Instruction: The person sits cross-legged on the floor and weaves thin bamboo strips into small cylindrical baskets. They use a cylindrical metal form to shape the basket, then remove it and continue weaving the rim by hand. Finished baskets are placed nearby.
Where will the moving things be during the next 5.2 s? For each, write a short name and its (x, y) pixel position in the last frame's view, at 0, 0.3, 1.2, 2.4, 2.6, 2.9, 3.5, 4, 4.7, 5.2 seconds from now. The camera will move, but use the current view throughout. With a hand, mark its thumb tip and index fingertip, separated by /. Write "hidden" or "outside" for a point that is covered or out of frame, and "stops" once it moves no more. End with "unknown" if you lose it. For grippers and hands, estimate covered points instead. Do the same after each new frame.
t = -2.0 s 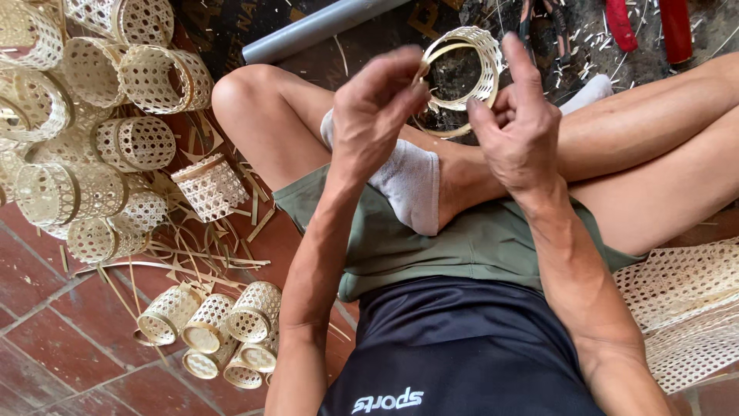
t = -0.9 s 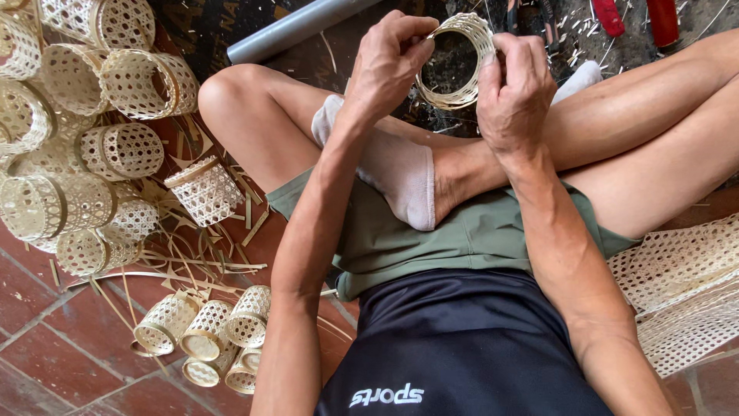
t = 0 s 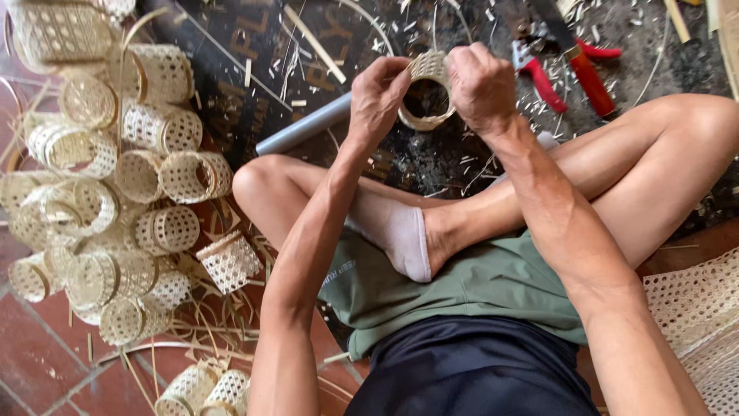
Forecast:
woven bamboo basket: (427, 90) (426, 99) (419, 101) (419, 101) (419, 101) (419, 101) (419, 101) (419, 101) (419, 101) (431, 125)
long thin bamboo strip: hidden hidden hidden hidden hidden hidden (549, 70) (553, 154) (495, 154) hidden
left hand: (407, 70)/(409, 58) (411, 67)/(419, 57) (400, 64)/(410, 56) (381, 42)/(368, 55) (383, 4)/(370, 5) (332, 3)/(338, 15) (404, 94)/(391, 85) (407, 86)/(409, 79) (413, 207)/(417, 193) (424, 182)/(429, 167)
right hand: (446, 59)/(453, 65) (443, 64)/(450, 68) (457, 59)/(450, 68) (480, 52)/(478, 54) (493, 57)/(491, 58) (484, 74)/(482, 72) (674, 60)/(657, 42) (692, 121)/(657, 125) (571, 138)/(550, 139) (468, 180)/(459, 171)

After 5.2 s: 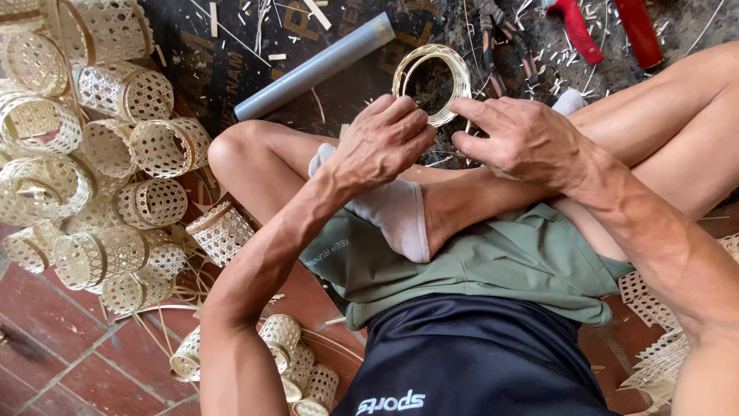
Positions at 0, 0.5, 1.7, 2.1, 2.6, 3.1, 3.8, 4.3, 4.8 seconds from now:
woven bamboo basket: (432, 84) (434, 78) (425, 80) (424, 78) (420, 78) (418, 79) (416, 74) (359, 219) (367, 250)
left hand: (423, 150)/(430, 132) (432, 134)/(439, 111) (415, 144)/(428, 116) (422, 137)/(421, 121) (416, 135)/(421, 121) (418, 136)/(430, 114) (415, 126)/(428, 110) (394, 262)/(400, 247) (420, 317)/(425, 287)
right hand: (475, 148)/(465, 137) (472, 144)/(462, 131) (448, 141)/(440, 129) (445, 119)/(438, 107) (443, 115)/(443, 113) (446, 117)/(450, 109) (444, 112)/(442, 103) (436, 253)/(420, 237) (431, 266)/(415, 251)

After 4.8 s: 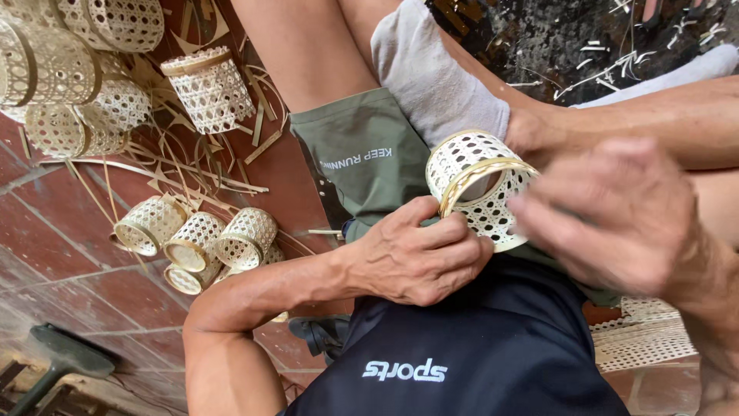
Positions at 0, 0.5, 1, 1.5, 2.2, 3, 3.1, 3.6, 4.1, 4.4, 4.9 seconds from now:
woven bamboo basket: (479, 188) (481, 187) (482, 188) (495, 178) (495, 185) (509, 163) (506, 164) (496, 152) (496, 147) stops
left hand: (461, 272)/(484, 243) (461, 261)/(486, 232) (464, 254)/(487, 230) (458, 235)/(490, 216) (459, 234)/(484, 224) (478, 213)/(491, 190) (485, 207)/(484, 189) (497, 192)/(475, 192) (491, 182)/(469, 178) (492, 183)/(462, 191) (493, 196)/(492, 176)
right hand: (512, 224)/(504, 202) (492, 175)/(495, 161) (484, 181)/(472, 158) (518, 229)/(517, 213) (518, 238)/(520, 219) (534, 214)/(566, 183) (534, 209)/(569, 182) (526, 198)/(561, 177) (539, 189)/(569, 169) (532, 188)/(568, 173) (532, 185)/(565, 170)

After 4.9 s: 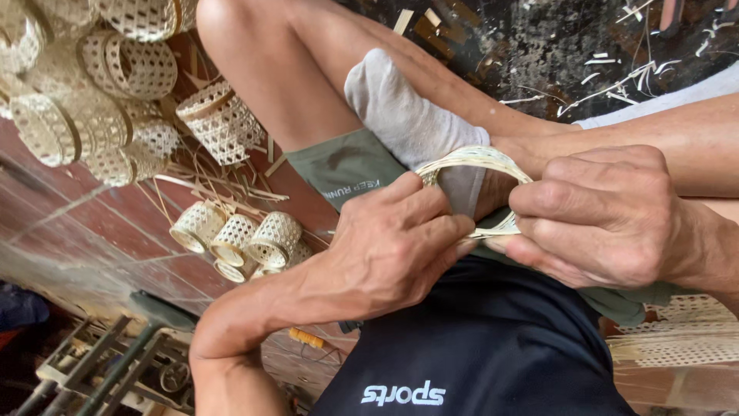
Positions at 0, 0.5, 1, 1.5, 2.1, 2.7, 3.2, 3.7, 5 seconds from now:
woven bamboo basket: (473, 192) (470, 194) (478, 201) (480, 204) (482, 207) (486, 214) (486, 210) (488, 204) (467, 184)
left hand: (466, 246)/(462, 230) (468, 235)/(462, 231) (456, 261)/(499, 241) (452, 267)/(489, 243) (463, 272)/(493, 255) (468, 272)/(500, 249) (480, 270)/(504, 257) (467, 269)/(494, 251) (449, 222)/(445, 236)
right hand: (509, 234)/(543, 223) (512, 230)/(547, 223) (522, 246)/(558, 229) (511, 255)/(526, 243) (496, 206)/(504, 177) (457, 203)/(466, 173) (512, 185)/(521, 169) (525, 262)/(527, 247) (509, 233)/(525, 227)

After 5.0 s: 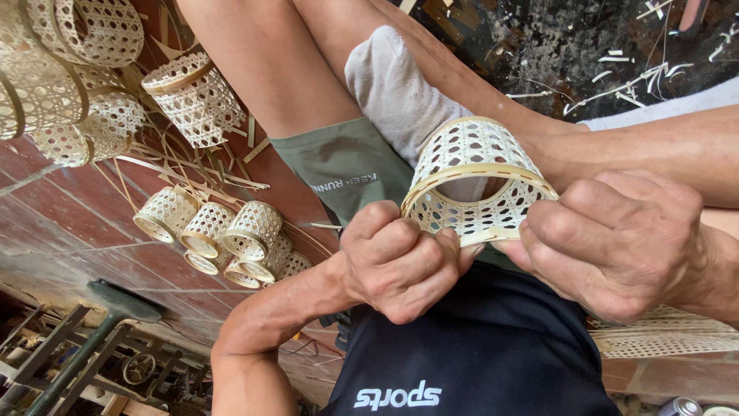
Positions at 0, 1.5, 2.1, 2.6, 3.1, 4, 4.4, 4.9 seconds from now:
woven bamboo basket: (476, 183) (484, 183) (484, 178) (486, 182) (482, 184) (485, 181) stops
left hand: (455, 222)/(451, 237) (468, 266)/(477, 245) (488, 241)/(479, 239) (474, 239)/(474, 238) (474, 236)/(478, 222) (477, 243)/(485, 224) (453, 259)/(491, 222) (445, 272)/(480, 238)
right hand: (517, 236)/(536, 230) (541, 253)/(531, 240) (526, 241)/(533, 225) (520, 229)/(532, 221) (517, 227)/(532, 230) (527, 235)/(520, 223) (540, 244)/(523, 224) (545, 249)/(529, 218)

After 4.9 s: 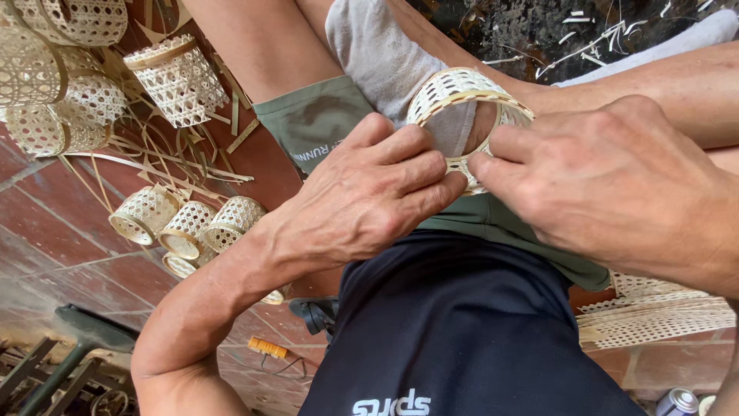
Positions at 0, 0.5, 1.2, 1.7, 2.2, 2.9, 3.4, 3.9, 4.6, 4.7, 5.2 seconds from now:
woven bamboo basket: (468, 122) (479, 124) (476, 124) (470, 125) (470, 128) (444, 134) (442, 137) (425, 153) (425, 170) (425, 174) (432, 188)
left hand: (430, 215)/(462, 177) (428, 206)/(443, 174) (424, 212)/(408, 198) (441, 209)/(436, 199) (462, 208)/(491, 159) (447, 194)/(458, 162) (453, 201)/(463, 177) (416, 171)/(421, 133) (437, 203)/(437, 173) (442, 223)/(441, 197) (452, 247)/(446, 225)
right hand: (525, 193)/(507, 165) (531, 180)/(533, 167) (533, 190)/(510, 169) (537, 194)/(508, 169) (521, 185)/(515, 157) (498, 184)/(493, 160) (512, 188)/(527, 171) (524, 141)/(493, 100) (497, 195)/(481, 154) (486, 215)/(475, 183) (487, 234)/(480, 212)

